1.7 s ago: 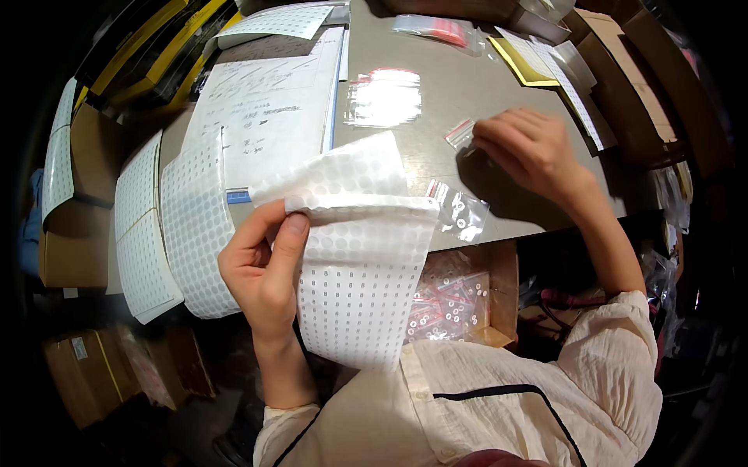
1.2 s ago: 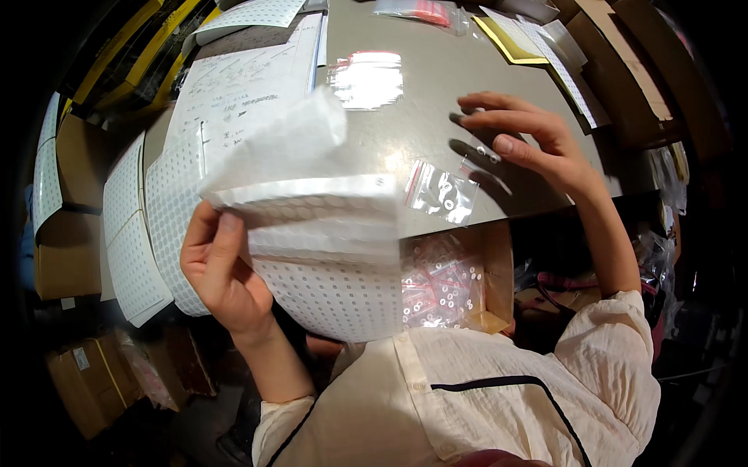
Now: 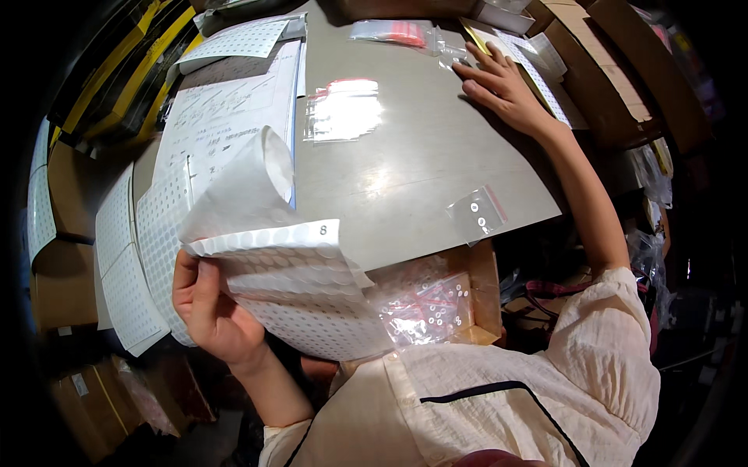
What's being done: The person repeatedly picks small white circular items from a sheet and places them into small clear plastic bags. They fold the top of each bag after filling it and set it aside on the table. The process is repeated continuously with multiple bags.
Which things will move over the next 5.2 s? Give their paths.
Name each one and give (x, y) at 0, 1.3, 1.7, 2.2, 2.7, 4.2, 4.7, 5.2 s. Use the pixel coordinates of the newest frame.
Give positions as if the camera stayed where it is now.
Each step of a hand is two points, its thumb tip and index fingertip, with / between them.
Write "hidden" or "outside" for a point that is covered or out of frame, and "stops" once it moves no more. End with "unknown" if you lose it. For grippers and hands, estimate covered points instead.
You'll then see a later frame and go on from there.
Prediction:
mostly full sheet of number 8 stickers: (292, 290) (331, 295) (335, 293) (336, 285) (327, 282) (269, 264) (219, 229) (224, 189)
nearly empty sheet of number 6 stickers: (243, 193) (301, 184) (297, 182) (303, 186) (294, 184) (267, 116) (303, 90) (307, 100)
small clear zip bag of white washers: (451, 54) (431, 97) (431, 97) (435, 96) (435, 105) hidden hidden hidden
left hand: (202, 269)/(194, 241) (258, 233)/(259, 215) (263, 237)/(262, 219) (264, 244)/(261, 225) (244, 250)/(240, 227) (200, 213)/(206, 177) (133, 182)/(137, 157) (142, 149)/(143, 132)
right hand: (464, 92)/(453, 66) (396, 216)/(385, 193) (397, 199)/(398, 192) (442, 89)/(443, 79) (460, 135)/(437, 114) (304, 95)/(261, 50) (344, 33)/(323, 16) (326, 53)/(309, 25)

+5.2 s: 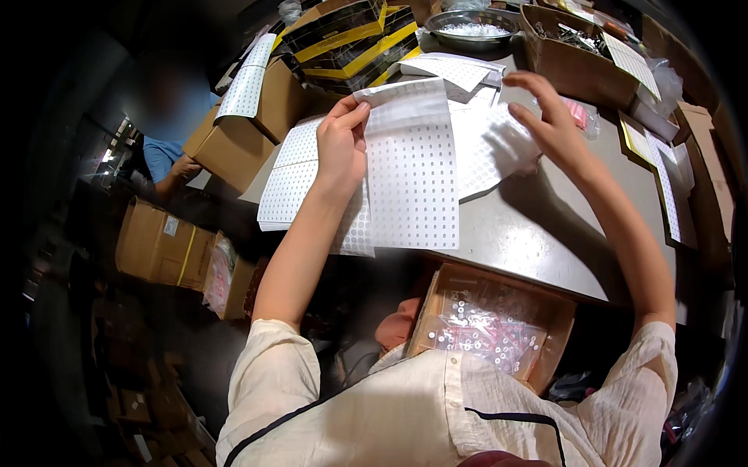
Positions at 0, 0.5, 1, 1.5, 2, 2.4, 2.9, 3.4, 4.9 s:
mostly full sheet of number 8 stickers: (409, 166) (420, 182) (343, 217) (328, 205) (320, 219) (326, 216) (333, 201) (325, 170) (308, 170)
left hand: (363, 107)/(367, 96) (358, 131)/(372, 112) (273, 159)/(274, 155) (290, 153)/(287, 154) (294, 172)/(286, 152) (296, 176)/(292, 165) (285, 168)/(278, 158) (303, 174)/(294, 161) (312, 152)/(288, 134)
right hand: (512, 108)/(504, 81) (481, 189)/(446, 158) (374, 180)/(331, 166) (325, 167)/(313, 174) (320, 183)/(317, 171) (289, 143)/(316, 152) (307, 139)/(316, 135) (332, 117)/(341, 115) (332, 101)/(327, 97)

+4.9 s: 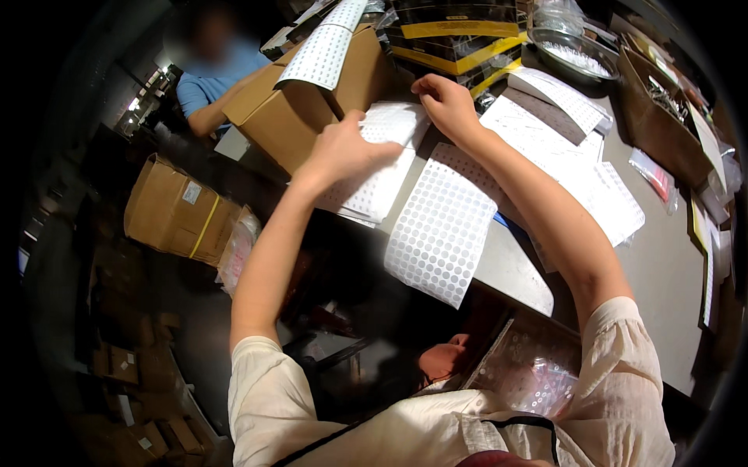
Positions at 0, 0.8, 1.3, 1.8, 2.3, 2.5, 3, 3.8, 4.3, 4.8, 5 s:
mostly full sheet of number 8 stickers: (380, 169) (393, 116) (379, 97) (364, 153) (366, 158) (367, 142) (377, 157) (371, 163) (375, 168) (386, 162) (386, 162)
rubber-banded stack of sticker sheets: (376, 163) (398, 115) (383, 96) (365, 154) (365, 159) (367, 143) (378, 158) (371, 163) (375, 168) (386, 162) (386, 162)
left hand: (395, 151)/(360, 120) (305, 65)/(324, 74) (308, 142)/(320, 125) (350, 197)/(370, 192) (339, 183)/(356, 183) (334, 173)/(348, 170) (368, 216)/(382, 233) (364, 227)/(305, 166) (376, 231)/(329, 159) (346, 222)/(322, 160) (357, 241)/(330, 171)
right hand: (423, 95)/(416, 88) (413, 68)/(407, 74) (424, 26)/(401, 40) (392, 114)/(386, 122) (399, 125)/(419, 148) (390, 114)/(408, 145) (408, 131)/(416, 136) (403, 134)/(408, 141) (402, 136)/(420, 106) (434, 144)/(422, 98) (439, 135)/(421, 83)

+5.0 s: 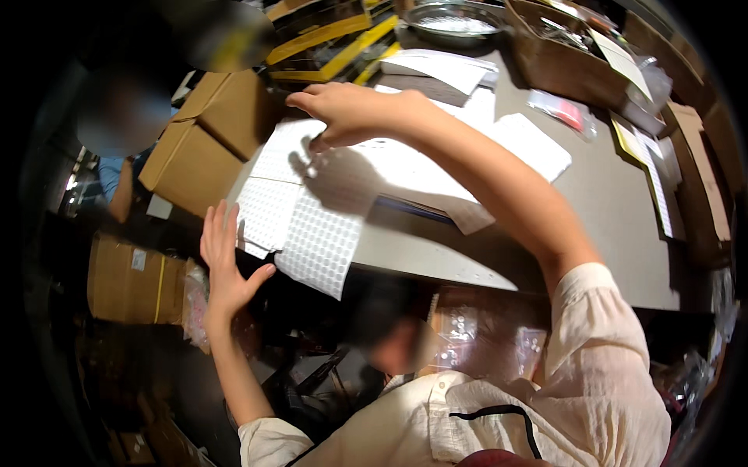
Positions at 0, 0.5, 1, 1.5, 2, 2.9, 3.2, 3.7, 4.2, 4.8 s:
nearly empty sheet of number 6 stickers: (526, 152) (514, 197) (516, 203) (522, 202) (531, 202) (493, 273) (451, 281) (460, 295) (450, 300) (392, 273)
nearly empty sheet of number 8 stickers: (330, 222) (345, 212) (387, 181) (377, 185) stops
left hand: (276, 264)/(235, 207) (360, 280)/(348, 219) (406, 233)/(384, 172) (472, 269)/(482, 210) (487, 241)/(494, 231) (422, 235)/(423, 168) (423, 287)/(431, 242) (443, 279)/(446, 224) (444, 272)/(442, 253) (357, 245)/(357, 231)
right hand: (321, 144)/(295, 100) (546, 225)/(551, 165) (583, 192)/(590, 163) (600, 186)/(600, 162) (598, 183)/(593, 174) (580, 250)/(567, 199) (519, 278)/(529, 216) (487, 283)/(486, 237) (482, 286)/(487, 269) (463, 225)/(474, 231)

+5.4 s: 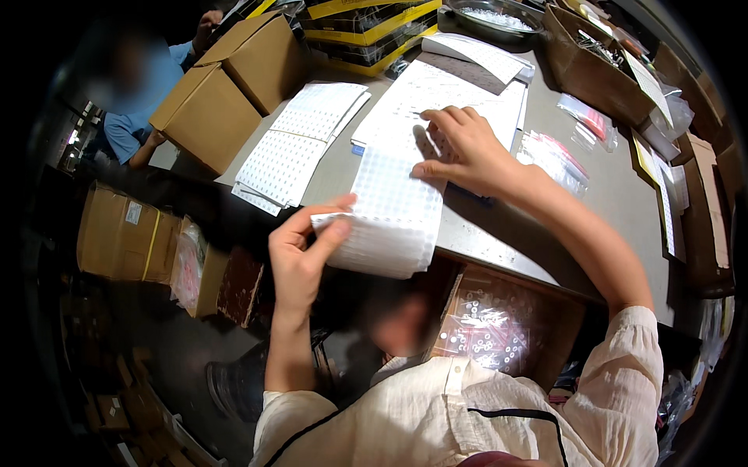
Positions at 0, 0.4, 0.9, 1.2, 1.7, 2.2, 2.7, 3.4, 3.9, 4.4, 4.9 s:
nearly empty sheet of number 6 stickers: (380, 245) (380, 271) (426, 296) (450, 304) (456, 332) (473, 337) (450, 391) (471, 335) (471, 329) (481, 319) (495, 323)
nearly empty sheet of number 8 stickers: (403, 175) (385, 216) (421, 235) (469, 237) (488, 253) (503, 273) (507, 294) (518, 268) (529, 261) (542, 262) (569, 274)
left hand: (345, 225)/(347, 208) (342, 249)/(341, 236) (394, 281)/(400, 266) (417, 280)/(425, 261) (435, 313)/(445, 302) (443, 319)/(464, 309) (425, 373)/(445, 365) (446, 304)/(459, 289) (447, 305)/(460, 287) (469, 291)/(481, 277) (495, 289)/(512, 273)
right hand: (417, 173)/(427, 119) (405, 236)/(403, 171) (443, 263)/(428, 173) (502, 231)/(501, 163) (519, 239)/(523, 174) (508, 289)/(505, 214) (506, 316)/(508, 210) (515, 279)/(519, 219) (524, 275)/(535, 211) (535, 277)/(542, 212) (544, 235)/(560, 216)

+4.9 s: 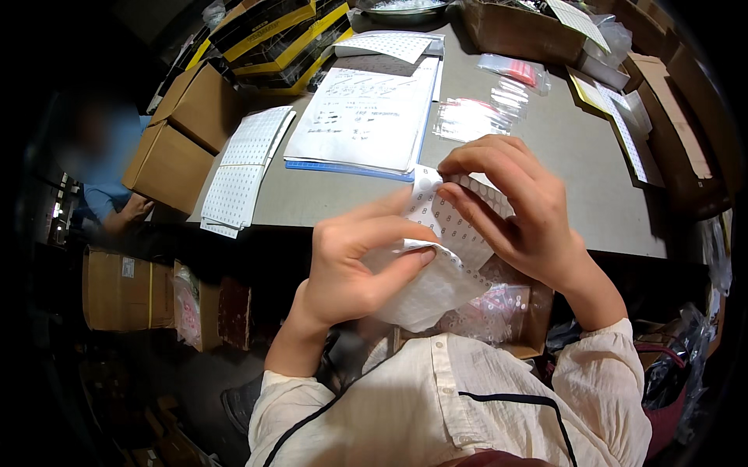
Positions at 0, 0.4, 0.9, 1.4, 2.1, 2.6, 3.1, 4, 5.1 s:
nearly empty sheet of number 6 stickers: (427, 290) (437, 280) (449, 261) (452, 259) (444, 251) (444, 256) (458, 245) (438, 244) (466, 253)
nearly empty sheet of number 8 stickers: (453, 219) (474, 213) (498, 203) (496, 203) (493, 192) (473, 179) (490, 179) (467, 178) (513, 202)
small clear zip bag of white washers: hidden hidden (491, 129) (499, 135) (509, 135) (526, 127) (535, 125) hidden hidden
left hand: (420, 257)/(429, 238) (438, 246)/(454, 227) (465, 229)/(473, 214) (464, 229)/(471, 216) (464, 206)/(468, 191) (464, 207)/(463, 186) (458, 193)/(458, 179) (421, 192)/(421, 173) (473, 213)/(477, 202)
right hand: (449, 191)/(453, 168) (488, 187)/(487, 179) (509, 138)/(510, 137) (512, 132)/(510, 116) (539, 170)/(528, 151) (488, 207)/(490, 190) (546, 125)/(546, 124) (549, 281)/(557, 264) (518, 134)/(518, 130)

